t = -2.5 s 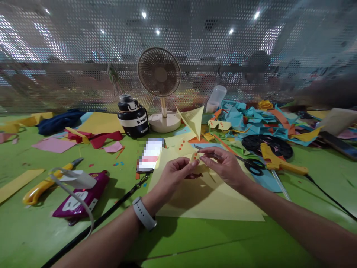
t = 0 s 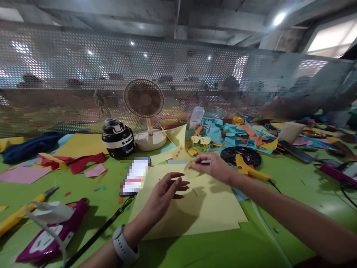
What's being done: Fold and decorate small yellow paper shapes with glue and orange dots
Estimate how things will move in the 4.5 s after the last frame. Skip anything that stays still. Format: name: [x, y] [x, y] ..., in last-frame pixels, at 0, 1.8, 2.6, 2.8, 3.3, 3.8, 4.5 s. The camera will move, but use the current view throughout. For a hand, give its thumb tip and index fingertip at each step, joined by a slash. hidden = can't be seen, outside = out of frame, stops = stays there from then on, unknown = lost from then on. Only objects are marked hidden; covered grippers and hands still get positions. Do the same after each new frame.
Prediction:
metal tweezers: [204, 162] [198, 178] hidden hidden hidden hidden hidden
creased yellow paper offcut: [177, 136] [177, 136] [176, 135] [176, 138] [186, 135] stops
left hand: [183, 178]/[184, 178] [196, 235]/[191, 216] [193, 231]/[190, 218] [195, 230]/[190, 219] [192, 225]/[192, 214] [207, 247]/[197, 207] [206, 245]/[198, 209]
right hand: [190, 167]/[193, 168] [201, 186]/[202, 189] [185, 128]/[183, 128] [181, 135]/[181, 133] [176, 185]/[173, 165] [160, 176]/[170, 151] [165, 165]/[177, 147]

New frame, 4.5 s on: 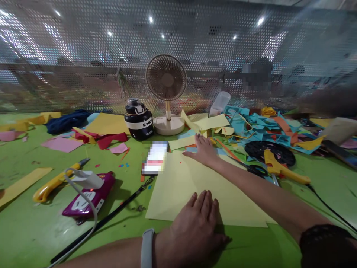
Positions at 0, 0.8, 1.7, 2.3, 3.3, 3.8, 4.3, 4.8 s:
large pale yellow paper sheet: [204, 184] [204, 184] [204, 184] [204, 184] [209, 184] [216, 190] [214, 199] [221, 200]
left hand: [228, 239]/[218, 201] [213, 220]/[216, 203] [230, 248]/[216, 208] [230, 245]/[217, 207] [214, 224]/[214, 209] [217, 236]/[227, 225] outside/[222, 241] [212, 254]/[227, 243]
right hand: [183, 152]/[196, 135] [192, 148]/[199, 134] [175, 195]/[171, 171] [184, 174]/[182, 156] [257, 230]/[240, 207] [268, 225]/[244, 208] [245, 190]/[233, 176] [270, 231]/[249, 212]

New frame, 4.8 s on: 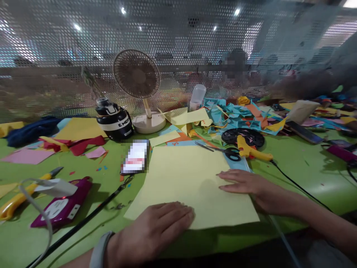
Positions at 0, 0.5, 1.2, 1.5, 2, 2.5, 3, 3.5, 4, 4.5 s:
large pale yellow paper sheet: [189, 185] [197, 186] [189, 178] [188, 177] [191, 164] [185, 158] [184, 161] [187, 162] stops
left hand: [181, 232]/[196, 220] [168, 211]/[181, 203] [170, 181]/[159, 199] [170, 179]/[160, 184] [169, 150]/[172, 151] [163, 147]/[157, 142] [163, 149]/[161, 149] stops
right hand: [237, 204]/[220, 192] [253, 211]/[237, 210] [200, 167]/[202, 162] [201, 169]/[196, 154] [208, 149]/[207, 148] [209, 148]/[205, 143] [206, 147]/[203, 150] [205, 147]/[205, 149] [206, 147]/[205, 148] [207, 145]/[205, 144]

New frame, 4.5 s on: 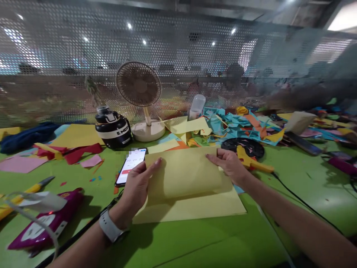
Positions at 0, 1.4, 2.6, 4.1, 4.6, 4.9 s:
large pale yellow paper sheet: [186, 173] [187, 182] [188, 180] [188, 186] stops
left hand: [161, 162]/[159, 159] [167, 173]/[160, 177] [193, 198]/[180, 174] [159, 220]/[157, 176] unknown
right hand: [207, 156]/[204, 155] [203, 167]/[208, 169] [190, 190]/[197, 172] [218, 203]/[211, 172] [176, 224]/[193, 219] [202, 216]/[219, 213]

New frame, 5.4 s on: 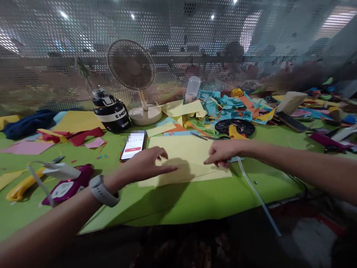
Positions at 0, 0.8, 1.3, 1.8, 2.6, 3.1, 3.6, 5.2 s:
large pale yellow paper sheet: [187, 161] [184, 160] [177, 168] [182, 150] [181, 147] stops
yellow hot glue gun: [235, 133] [235, 133] [235, 133] [235, 133] [235, 133] [243, 137] [249, 139] [249, 139]
left hand: [176, 172]/[169, 161] [182, 184]/[163, 191] [167, 160]/[153, 164] [182, 165]/[181, 150] [184, 181]/[185, 158] [183, 182]/[186, 157] [184, 181]/[185, 157] [189, 193]/[192, 162]
right hand: [204, 168]/[218, 167] [196, 177]/[209, 172] [193, 183]/[186, 162] [192, 149]/[188, 146] [259, 130]/[259, 137] unknown

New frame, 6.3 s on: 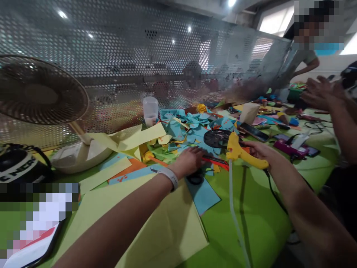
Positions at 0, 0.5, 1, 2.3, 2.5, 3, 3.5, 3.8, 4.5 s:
large pale yellow paper sheet: [148, 231] [148, 231] [148, 231] [148, 231] [148, 231] [126, 225] [128, 222] [126, 225] [127, 222]
yellow hot glue gun: [240, 152] [229, 161] [218, 170] [208, 186] stops
red and black utility knife: [215, 161] [209, 158] [174, 177] [207, 228] [211, 231] [210, 234] [210, 237] [199, 233] [203, 239]
left hand: [203, 161]/[204, 154] [197, 156]/[197, 156] [157, 181]/[164, 174] outside/[147, 236] outside/[148, 237] outside/[150, 238] outside/[154, 240] outside/[155, 241] outside/[154, 239]

